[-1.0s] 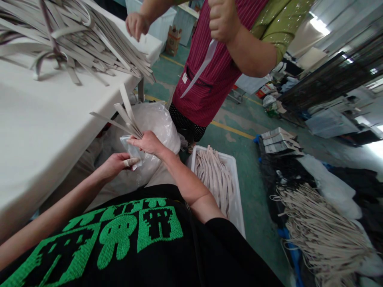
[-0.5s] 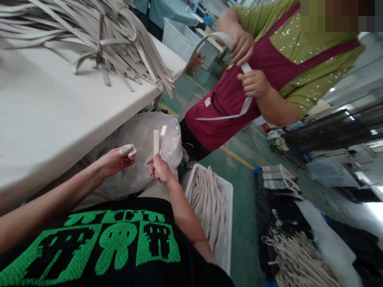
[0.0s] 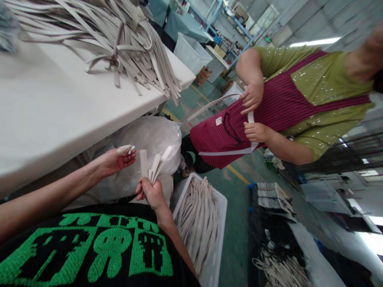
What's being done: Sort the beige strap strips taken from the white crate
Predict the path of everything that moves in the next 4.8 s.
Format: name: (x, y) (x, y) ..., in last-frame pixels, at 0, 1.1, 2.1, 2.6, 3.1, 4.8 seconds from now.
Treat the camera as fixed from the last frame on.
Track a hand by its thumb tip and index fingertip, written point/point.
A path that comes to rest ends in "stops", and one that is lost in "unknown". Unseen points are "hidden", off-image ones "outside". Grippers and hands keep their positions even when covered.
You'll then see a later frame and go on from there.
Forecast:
bunch of beige strap strips: (151, 169) (147, 167) (147, 162) (149, 168) (150, 173) (164, 158)
clear plastic sleeve: (132, 149) (129, 150) (131, 146) (133, 146) (135, 145) (150, 178)
left hand: (132, 148)/(131, 149) (135, 146)/(131, 150) (139, 156)/(137, 161) unknown

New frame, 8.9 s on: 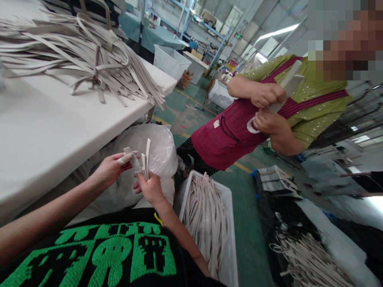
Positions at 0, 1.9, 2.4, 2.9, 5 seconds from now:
bunch of beige strap strips: (145, 163) hidden hidden (144, 163) (187, 199)
clear plastic sleeve: (130, 156) hidden hidden (126, 135) (142, 154)

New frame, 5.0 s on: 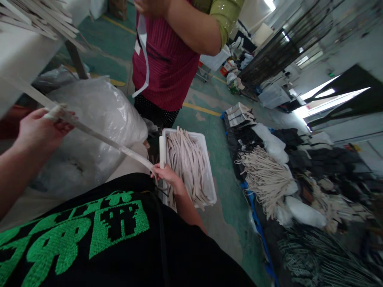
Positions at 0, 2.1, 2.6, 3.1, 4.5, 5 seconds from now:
bunch of beige strap strips: (162, 155) hidden (146, 148) (146, 148) (95, 154) (94, 161)
left hand: (68, 112)/(65, 109) (107, 159)/(104, 162) (94, 146)/(93, 147) (100, 141)/(97, 144) (67, 135)/(64, 139) (68, 130)/(67, 134)

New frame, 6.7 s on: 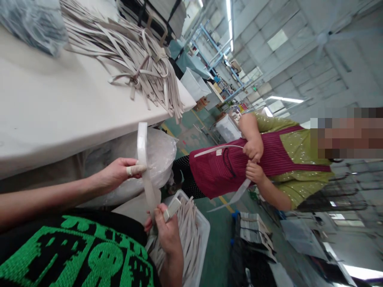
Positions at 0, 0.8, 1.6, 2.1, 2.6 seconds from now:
bunch of beige strap strips: (172, 209) (172, 214) (161, 197) (158, 192) (153, 179)
clear plastic sleeve: (142, 147) (140, 163) (137, 159) (135, 159) (137, 201)
left hand: (149, 174)/(141, 180) (149, 184)/(147, 187) (143, 172)/(138, 175) (139, 167)/(137, 170) (142, 185)/(139, 192)
right hand: (155, 203)/(145, 211) (156, 203)/(149, 217) (149, 194)/(143, 206) (150, 192)/(142, 201) (143, 178)/(135, 177)

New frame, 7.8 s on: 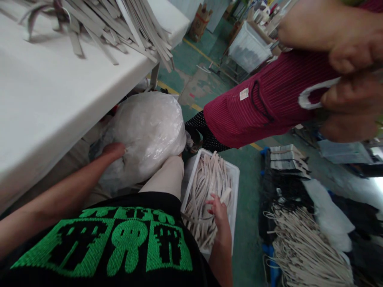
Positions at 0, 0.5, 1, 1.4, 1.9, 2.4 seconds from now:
bunch of beige strap strips: (225, 197) (174, 148) (141, 152) (154, 138) (150, 118) hidden
clear plastic sleeve: hidden (120, 168) (131, 157) (130, 152) (134, 145) (129, 146)
left hand: (129, 150)/(123, 154) (122, 169)/(112, 173) unknown
right hand: (214, 196)/(211, 196) (157, 158)/(149, 158) (130, 172)/(131, 173) (139, 149)/(132, 153) (136, 128)/(130, 131) unknown

